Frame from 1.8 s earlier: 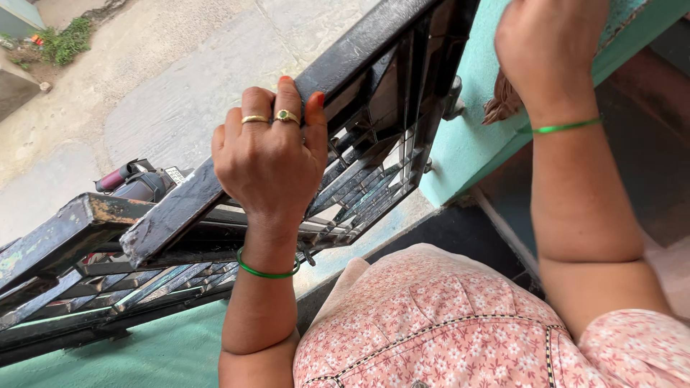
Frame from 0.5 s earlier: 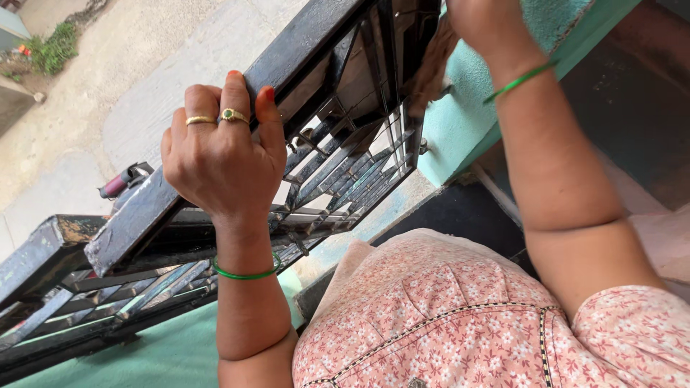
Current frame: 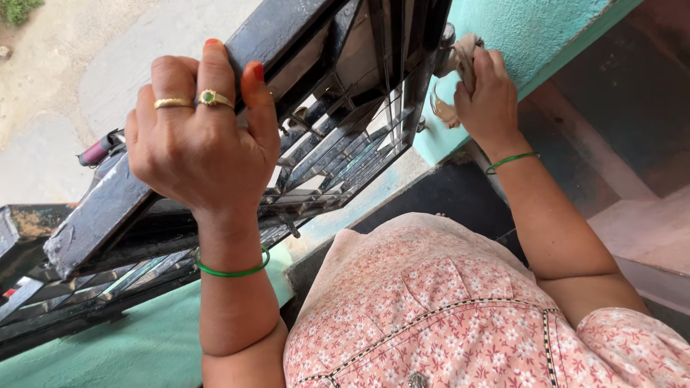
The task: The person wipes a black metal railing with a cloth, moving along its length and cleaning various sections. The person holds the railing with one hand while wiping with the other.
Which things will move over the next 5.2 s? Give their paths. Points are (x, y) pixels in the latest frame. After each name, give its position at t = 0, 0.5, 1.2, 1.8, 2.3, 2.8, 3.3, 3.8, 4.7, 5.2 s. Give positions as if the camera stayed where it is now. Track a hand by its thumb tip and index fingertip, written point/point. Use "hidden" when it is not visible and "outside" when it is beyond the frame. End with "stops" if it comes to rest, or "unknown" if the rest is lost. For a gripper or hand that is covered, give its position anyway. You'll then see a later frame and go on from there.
brown cloth rag: (458, 75) (433, 81) (436, 120) (437, 114) (450, 121) (419, 155) (412, 149) (401, 120) (409, 125) (430, 144)
left hand: (243, 70)/(216, 51) (243, 75)/(215, 48) (235, 73)/(211, 52) (231, 74)/(210, 57) (290, 104)/(271, 99) (406, 163)/(401, 143) (401, 156)/(394, 142) (341, 106)/(353, 105) (401, 127)/(424, 83) (396, 186)/(399, 178)
right hand: (460, 82)/(465, 63) (436, 64)/(430, 37) (437, 92)/(421, 75) (439, 123)/(435, 116) (460, 139)/(441, 91) (439, 160)/(413, 154) (430, 151)/(415, 146) (451, 104)/(454, 101) (414, 171)/(403, 159) (463, 90)/(448, 92)

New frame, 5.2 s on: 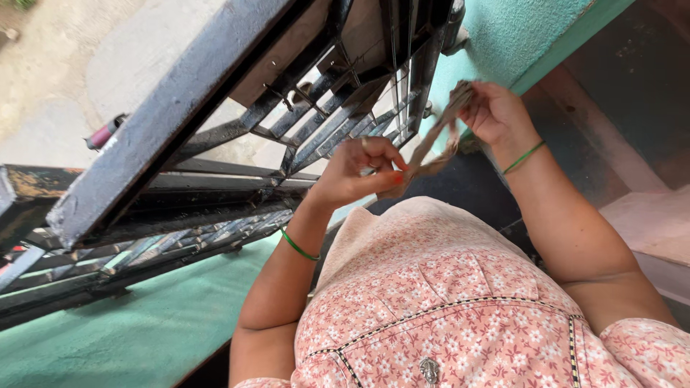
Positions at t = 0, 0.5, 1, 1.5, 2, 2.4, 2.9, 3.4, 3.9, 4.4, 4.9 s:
brown cloth rag: (440, 135) (445, 115) (436, 109) (451, 113) (413, 42) (412, 70) (413, 54) (410, 25) (410, 65) (436, 54) (420, 73)
black metal gate panel: (315, 114) (315, 114) (315, 114) (315, 114) (351, 109) (334, 109) (335, 104) (337, 101) (337, 108) stops
left hand: (401, 177)/(405, 168) (420, 99)/(426, 102) (427, 112)/(423, 114) (391, 113)/(396, 115) (370, 30)/outside outside outside outside outside outside outside
right hand: (477, 79)/(462, 80) (448, 107)/(442, 117) (464, 96)/(458, 92) (506, 100)/(498, 80) (417, 75)/(440, 9) (408, 83)/(409, 51) (401, 60)/(410, 52) (395, 44)/(411, 40) (397, 67)/(412, 61) (447, 39)/(440, 23) (426, 66)/(421, 50)

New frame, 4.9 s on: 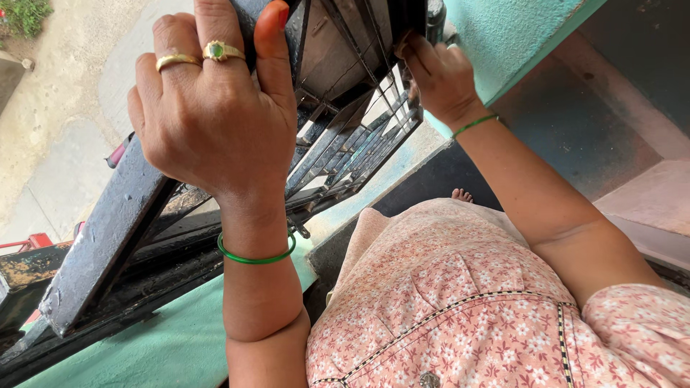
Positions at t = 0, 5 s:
black metal gate panel: (318, 123) (233, 194)
left hand: (271, 23)/outside (241, 121)/(235, 153)
right hand: (412, 57)/(405, 41) (300, 163)/(295, 160)

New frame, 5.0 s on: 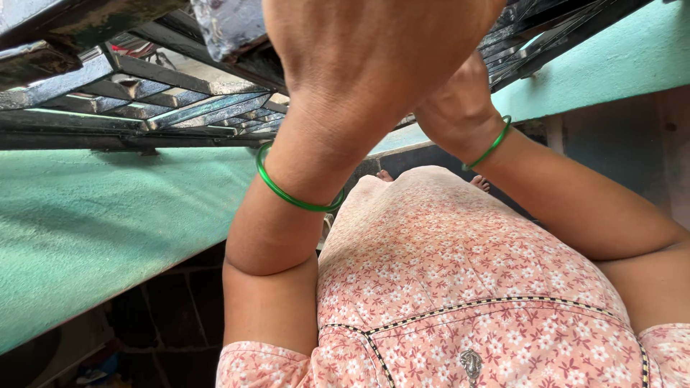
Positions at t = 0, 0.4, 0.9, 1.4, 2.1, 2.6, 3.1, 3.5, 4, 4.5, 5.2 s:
brown cloth rag: hidden hidden hidden (528, 90) (575, 18) outside (556, 27) (531, 51) (539, 62) (542, 42) (539, 79)
black metal gate panel: (372, 70) (391, 64) (424, 54) (540, 22) (608, 2) (604, 1) outside outside outside outside (605, 12)
right hand: (416, 79)/(413, 72) (409, 87)/(418, 54) (421, 99)/(420, 75) (553, 76)/(570, 61) outside (564, 15)/outside (554, 12)/(564, 10) (543, 32)/(551, 29) (562, 44)/(560, 43) (526, 62)/(561, 22) (551, 102)/(553, 66)

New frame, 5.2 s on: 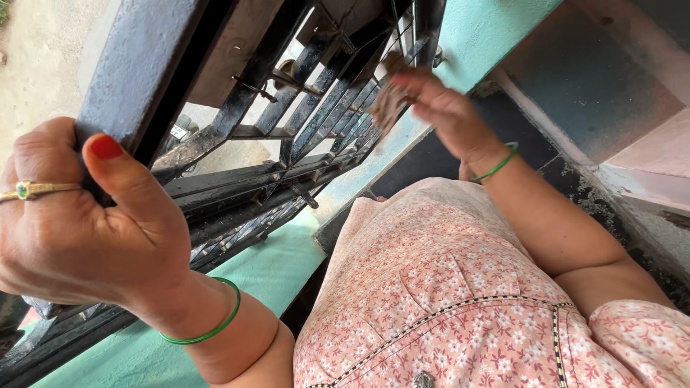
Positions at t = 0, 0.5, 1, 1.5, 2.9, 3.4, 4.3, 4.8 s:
brown cloth rag: (389, 97) (423, 11) (413, 58) (408, 46) (394, 52) (418, 49) (407, 55) (402, 57)
left hand: (95, 172)/(108, 169) (90, 178)/(104, 178) (83, 179)/(105, 186) (83, 176)/(102, 184) (88, 171)/(106, 181) (82, 174)/(105, 186) (84, 182)/(96, 179) (85, 179)/(100, 182)
right hand: (411, 108)/(393, 81) (436, 17)/outside (435, 13)/outside (427, 59)/(415, 21) (401, 61)/(402, 44) (424, 38)/(440, 13) (412, 39)/(426, 33) (406, 31)/(425, 31)

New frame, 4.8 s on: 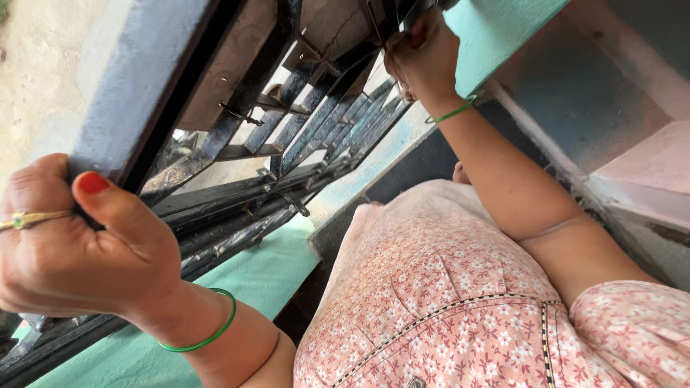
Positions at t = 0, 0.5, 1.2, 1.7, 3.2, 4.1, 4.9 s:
brown cloth rag: (399, 65) (420, 57) (388, 110) (378, 107) (419, 108) (371, 130) (378, 137)
black metal gate panel: (298, 113) (297, 118) (297, 118) (291, 117) (284, 123) stops
left hand: (85, 197)/(100, 198) (70, 198)/(94, 195) (87, 187)/(105, 190) (92, 178)/(111, 184) (371, 174)/(347, 135) (363, 132)/(363, 133) (366, 138)/(364, 129)
right hand: (403, 40)/(422, 39) (420, 26)/(419, 14) (385, 72)/(383, 67) (373, 88)/(369, 77) (448, 90)/(432, 97) (391, 149)/(394, 128) (383, 144)/(373, 129)

